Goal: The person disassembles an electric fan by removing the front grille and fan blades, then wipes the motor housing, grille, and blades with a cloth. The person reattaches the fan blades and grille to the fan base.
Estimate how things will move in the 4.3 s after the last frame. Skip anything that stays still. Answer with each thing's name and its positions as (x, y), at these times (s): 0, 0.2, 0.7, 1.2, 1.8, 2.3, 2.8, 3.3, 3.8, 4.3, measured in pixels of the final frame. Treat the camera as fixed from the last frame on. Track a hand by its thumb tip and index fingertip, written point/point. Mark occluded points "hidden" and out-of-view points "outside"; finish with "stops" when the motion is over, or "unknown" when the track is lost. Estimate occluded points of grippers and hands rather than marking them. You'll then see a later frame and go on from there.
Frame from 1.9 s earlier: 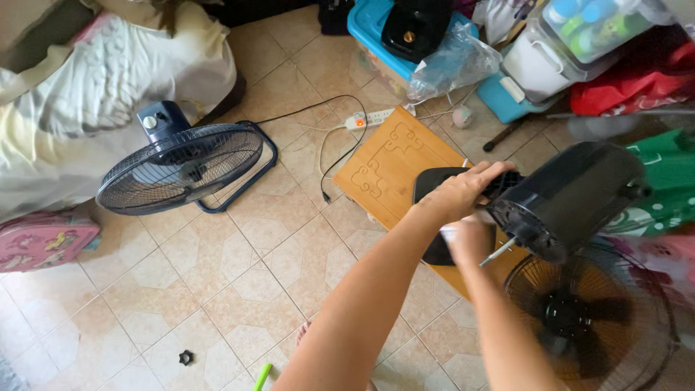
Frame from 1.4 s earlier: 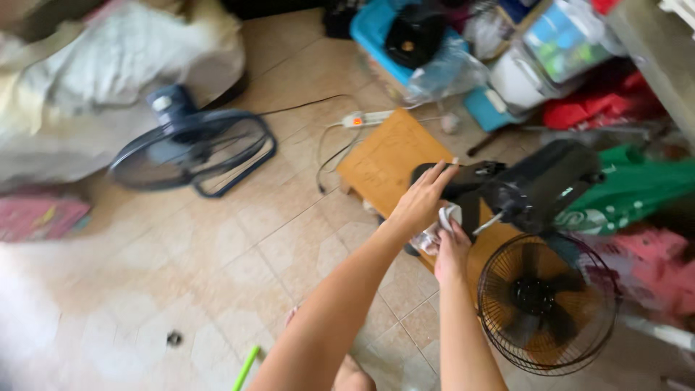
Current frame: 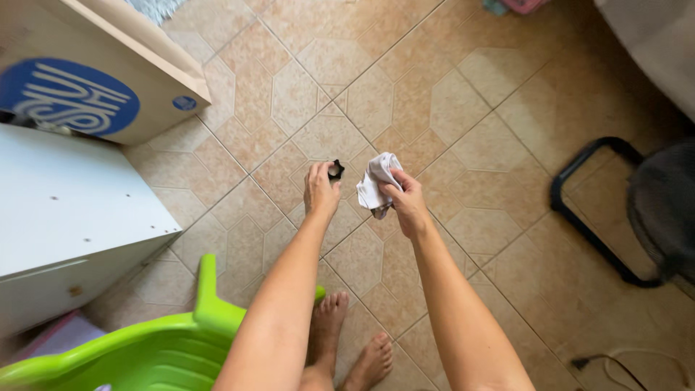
white cleaning cloth: (377, 182) (366, 184) (416, 208) outside hidden hidden outside outside outside outside
small black plastic lock nut: (335, 171) (334, 176) (368, 189) (614, 343) outside outside outside outside outside outside
left hand: (339, 185)/(332, 164) (339, 189)/(336, 162) (368, 190)/(373, 173) outside unknown
right hand: (382, 186)/(378, 171) (371, 185)/(368, 170) (419, 208)/(420, 189) outside unknown

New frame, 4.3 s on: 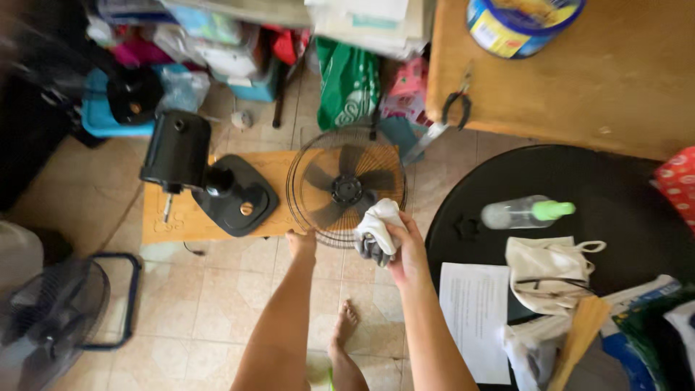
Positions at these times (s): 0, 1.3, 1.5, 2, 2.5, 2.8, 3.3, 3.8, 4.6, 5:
white cleaning cloth: (377, 230) (332, 192) (248, 208) (144, 298) (167, 284) (140, 352) (68, 369) (181, 247) (150, 299) (137, 318)
black wire rear fan grille with ring hub: (346, 188) (306, 202) (295, 207) (202, 217) (223, 221) (217, 241) (199, 264) (150, 280) (92, 291) (76, 290)
left hand: (313, 225)/(288, 225) (216, 235)/(231, 221) (171, 266)/(198, 243) (45, 319)/(86, 286) (72, 314)/(114, 283) (45, 333)/(95, 297) (33, 352)/(73, 323) outside/(1, 349) outside outside
right hand: (390, 225)/(393, 211) (332, 189)/(340, 170) (248, 207)/(252, 192) (156, 298)/(132, 286) (174, 286)/(158, 276) (145, 354)/(126, 343) (81, 377)/(42, 381) (179, 254)/(165, 254) (156, 309)/(137, 312) (153, 325)/(141, 331)

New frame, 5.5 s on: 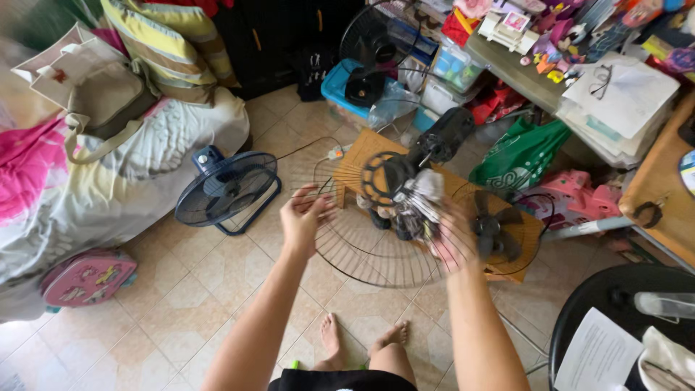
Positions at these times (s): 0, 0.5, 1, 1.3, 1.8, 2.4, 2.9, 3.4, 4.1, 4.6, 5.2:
white cleaning cloth: (419, 202) (413, 226) (413, 230) (376, 238) (468, 206) (443, 188) (409, 165) (357, 190) (408, 96) (430, 160) (360, 213)
black wire rear fan grille with ring hub: (386, 182) (397, 181) (384, 150) (413, 172) (372, 164) (388, 170) (388, 168) (381, 159) (390, 194) (368, 179) (365, 165)
left hand: (323, 200)/(318, 185) (330, 195)/(324, 180) (322, 187)/(315, 175) (344, 196)/(339, 183) (311, 192)/(305, 180) (410, 154)/(374, 134) (339, 158)/(363, 143) (339, 161)/(360, 146) (356, 175)/(380, 172) (273, 165)/(299, 153) (284, 166)/(304, 158)
right hand: (430, 199)/(421, 187) (434, 220)/(427, 209) (434, 219)/(415, 206) (397, 218)/(386, 211) (489, 192)/(477, 182) (420, 208)/(443, 177) (402, 180)/(403, 168) (358, 203)/(358, 182) (410, 101)/(405, 101) (427, 166)/(428, 158) (359, 236)/(354, 213)

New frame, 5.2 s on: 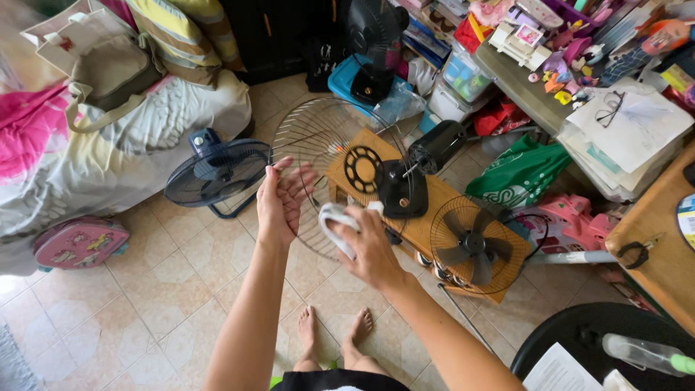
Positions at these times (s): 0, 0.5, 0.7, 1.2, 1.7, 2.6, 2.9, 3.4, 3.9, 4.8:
white cleaning cloth: (340, 224) (319, 210) (404, 189) (469, 186) (432, 174) (307, 153) (345, 129) (375, 86) (377, 73) (402, 113)
black wire rear fan grille with ring hub: (353, 174) (338, 163) (346, 164) (363, 174) (357, 166) (351, 126) (345, 116) (347, 135) (358, 136) (343, 123)
left hand: (268, 167)/(291, 160) (264, 171)/(286, 161) (252, 178)/(271, 167) (255, 194)/(277, 181) (273, 184)/(289, 170) (287, 133)/(300, 126) (288, 119)/(302, 113) (277, 121)/(292, 120) (292, 116)/(307, 115) (299, 114)/(313, 113)
right hand: (337, 246)/(334, 223) (324, 230)/(322, 209) (414, 190)/(415, 177) (460, 180)/(463, 163) (428, 195)/(438, 175) (319, 164)/(318, 143) (336, 140)/(342, 120) (383, 106)/(374, 81) (380, 92)/(375, 74) (408, 103)/(393, 105)

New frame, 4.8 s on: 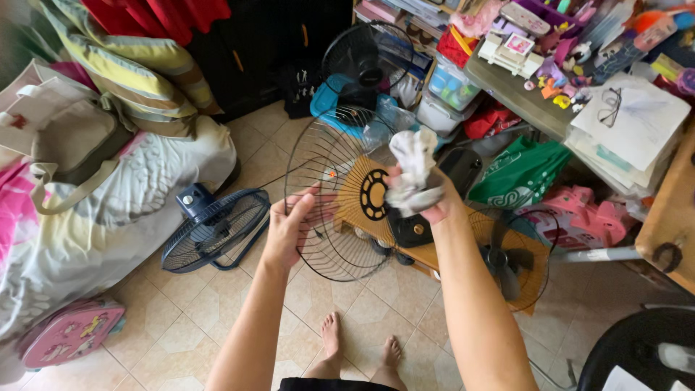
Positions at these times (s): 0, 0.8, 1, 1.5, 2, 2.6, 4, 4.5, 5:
white cleaning cloth: (413, 171) (381, 192) (377, 201) (378, 187) (370, 228) (364, 199) (347, 235) (392, 131) (379, 224)
black wire rear fan grille with ring hub: (356, 195) (342, 197) (342, 200) (344, 225) (340, 202) (356, 210) (325, 191) (353, 222) (333, 189)
left hand: (309, 196)/(322, 188) (327, 203)/(335, 192) (336, 207)/(341, 198) (327, 200)/(327, 184) (316, 194)/(308, 175) (301, 189)/(328, 187) (289, 182)/(315, 178) (316, 203)/(337, 208) (287, 170)/(310, 168)
right hand: (418, 160)/(401, 162) (401, 177)/(395, 161) (410, 174)/(388, 179) (411, 183)/(414, 175) (364, 237)/(371, 205) (365, 210)/(368, 191) (341, 243)/(340, 222) (394, 140)/(384, 126) (379, 218)/(381, 204)

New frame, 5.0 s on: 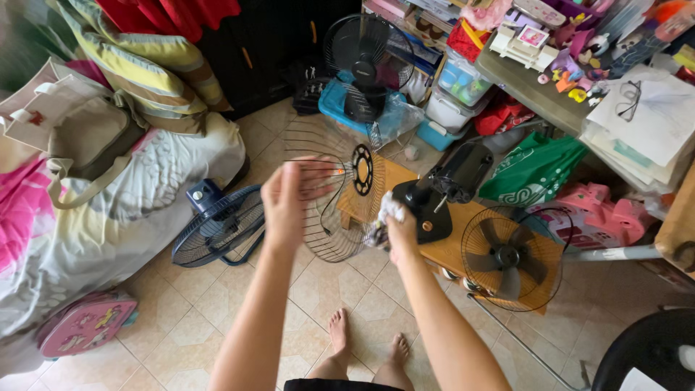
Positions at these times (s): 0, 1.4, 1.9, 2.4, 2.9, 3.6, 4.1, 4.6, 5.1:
white cleaning cloth: (386, 219) (487, 182) (404, 178) (331, 186) (377, 209) (434, 224) (420, 215) (435, 217) (461, 257)
black wire rear fan grille with ring hub: (339, 182) (367, 153) (382, 178) (390, 180) (332, 175) (339, 177) (354, 185) (364, 188) (370, 192)
black fan base with motor housing: (438, 192) (438, 192) (438, 192) (438, 192) (438, 192) (443, 196) (446, 206) (462, 215) (460, 217)
left hand: (292, 163)/(316, 162) (279, 192)/(304, 176) (292, 200)/(317, 189) (305, 194)/(325, 191) (256, 208)/(279, 201) (305, 216)/(311, 214) (328, 223)/(331, 223) (362, 233)/(352, 237) (393, 254)/(387, 256)
right hand: (386, 213)/(387, 199) (500, 178)/(510, 169) (410, 194)/(405, 175) (336, 203)/(325, 186) (382, 224)/(375, 212) (432, 210)/(443, 206) (424, 197)/(426, 210) (444, 200)/(447, 207) (479, 241)/(480, 241)

